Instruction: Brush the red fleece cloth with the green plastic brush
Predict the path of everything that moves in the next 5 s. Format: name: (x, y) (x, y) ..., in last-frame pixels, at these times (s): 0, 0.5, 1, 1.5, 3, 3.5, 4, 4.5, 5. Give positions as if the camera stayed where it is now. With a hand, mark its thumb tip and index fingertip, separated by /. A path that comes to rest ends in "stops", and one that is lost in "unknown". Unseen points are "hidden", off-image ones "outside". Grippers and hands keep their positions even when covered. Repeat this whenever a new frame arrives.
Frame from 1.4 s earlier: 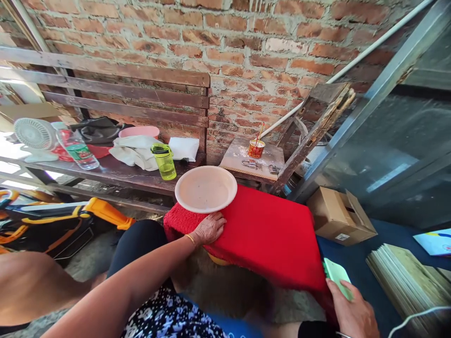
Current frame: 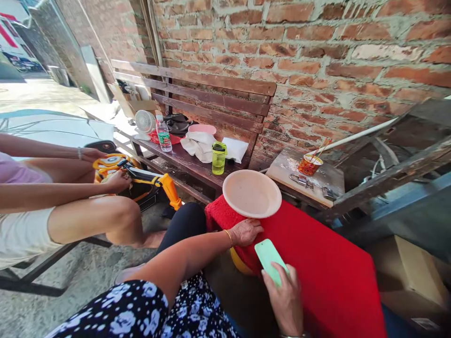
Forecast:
green plastic brush: (271, 261) (312, 300) outside (323, 312) outside outside outside outside outside

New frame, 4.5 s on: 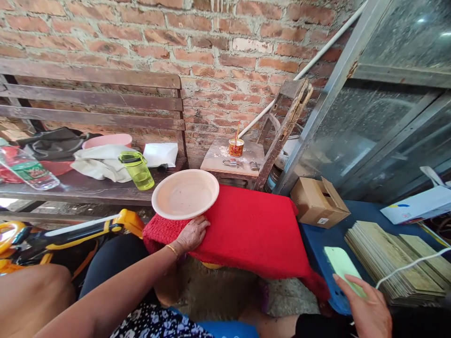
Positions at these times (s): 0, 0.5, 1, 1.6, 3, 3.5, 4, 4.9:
green plastic brush: (345, 271) (335, 268) (323, 260) (322, 251) hidden (333, 286) (330, 283) (326, 285)
right hand: (334, 273)/(340, 276) (323, 271)/(329, 273) (318, 265)/(324, 268) (315, 252)/(320, 256) unknown

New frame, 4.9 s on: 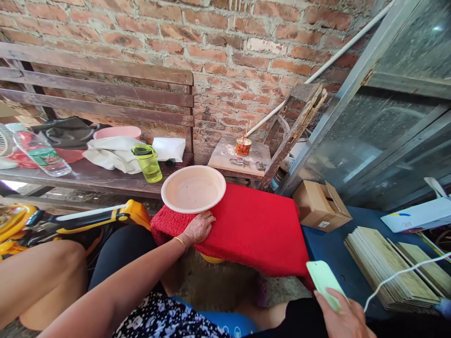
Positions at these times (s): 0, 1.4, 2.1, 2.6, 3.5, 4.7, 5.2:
green plastic brush: (326, 284) (329, 280) (301, 230) (276, 218) (268, 222) hidden (266, 236)
left hand: (209, 223)/(216, 222) (209, 224)/(216, 222) (208, 223)/(215, 222) (206, 224)/(214, 222) (206, 224)/(214, 222) (215, 215)/(220, 215) (209, 198)/(208, 198)
right hand: (317, 287)/(321, 286) (327, 289)/(331, 284) (297, 233)/(302, 233) (276, 224)/(278, 220) (267, 228)/(268, 224) unknown

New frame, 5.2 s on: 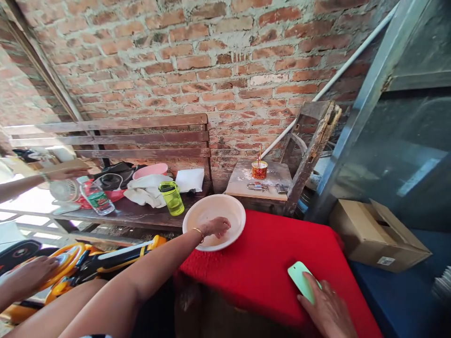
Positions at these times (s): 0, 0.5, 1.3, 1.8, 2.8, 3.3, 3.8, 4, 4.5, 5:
green plastic brush: (304, 282) (303, 282) (325, 297) (351, 286) (361, 285) (366, 284) (376, 285) (380, 286) (332, 278) (292, 262)
left hand: (230, 230)/(229, 230) (238, 215)/(235, 222) (222, 208)/(222, 213) (263, 213)/(257, 222) (229, 202)/(228, 204) (249, 206)/(245, 217) (317, 206)/(316, 218) (293, 245)/(289, 251) (239, 269)/(245, 256) (240, 270)/(245, 258)
right hand: (304, 292)/(303, 275) (307, 297)/(302, 276) (335, 317)/(321, 290) (345, 294)/(344, 281) unknown

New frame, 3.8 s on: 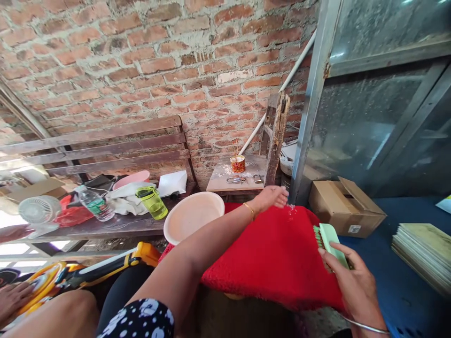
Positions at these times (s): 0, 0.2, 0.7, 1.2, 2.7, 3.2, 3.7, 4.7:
green plastic brush: (333, 247) (336, 247) (303, 250) (269, 242) (302, 226) (256, 222) (282, 214) (271, 209)
left hand: (283, 188)/(285, 199) (266, 226)/(265, 233) (223, 258)/(228, 246) stops

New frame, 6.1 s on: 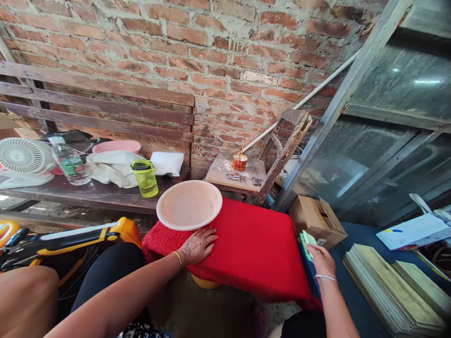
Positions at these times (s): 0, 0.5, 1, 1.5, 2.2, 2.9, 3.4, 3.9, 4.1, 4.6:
green plastic brush: (308, 245) (268, 229) (311, 250) (323, 265) (295, 250) (239, 227) (324, 265) (327, 291) (311, 283) (307, 269)
right hand: (306, 242)/(307, 247) (266, 236)/(267, 233) (308, 253)/(311, 255) (317, 268)/(321, 270) (296, 258)/(298, 256) (237, 236)/(238, 232) (317, 263)/(324, 270) (319, 294)/(324, 295) (307, 293)/(310, 290) (302, 274)/(306, 275)

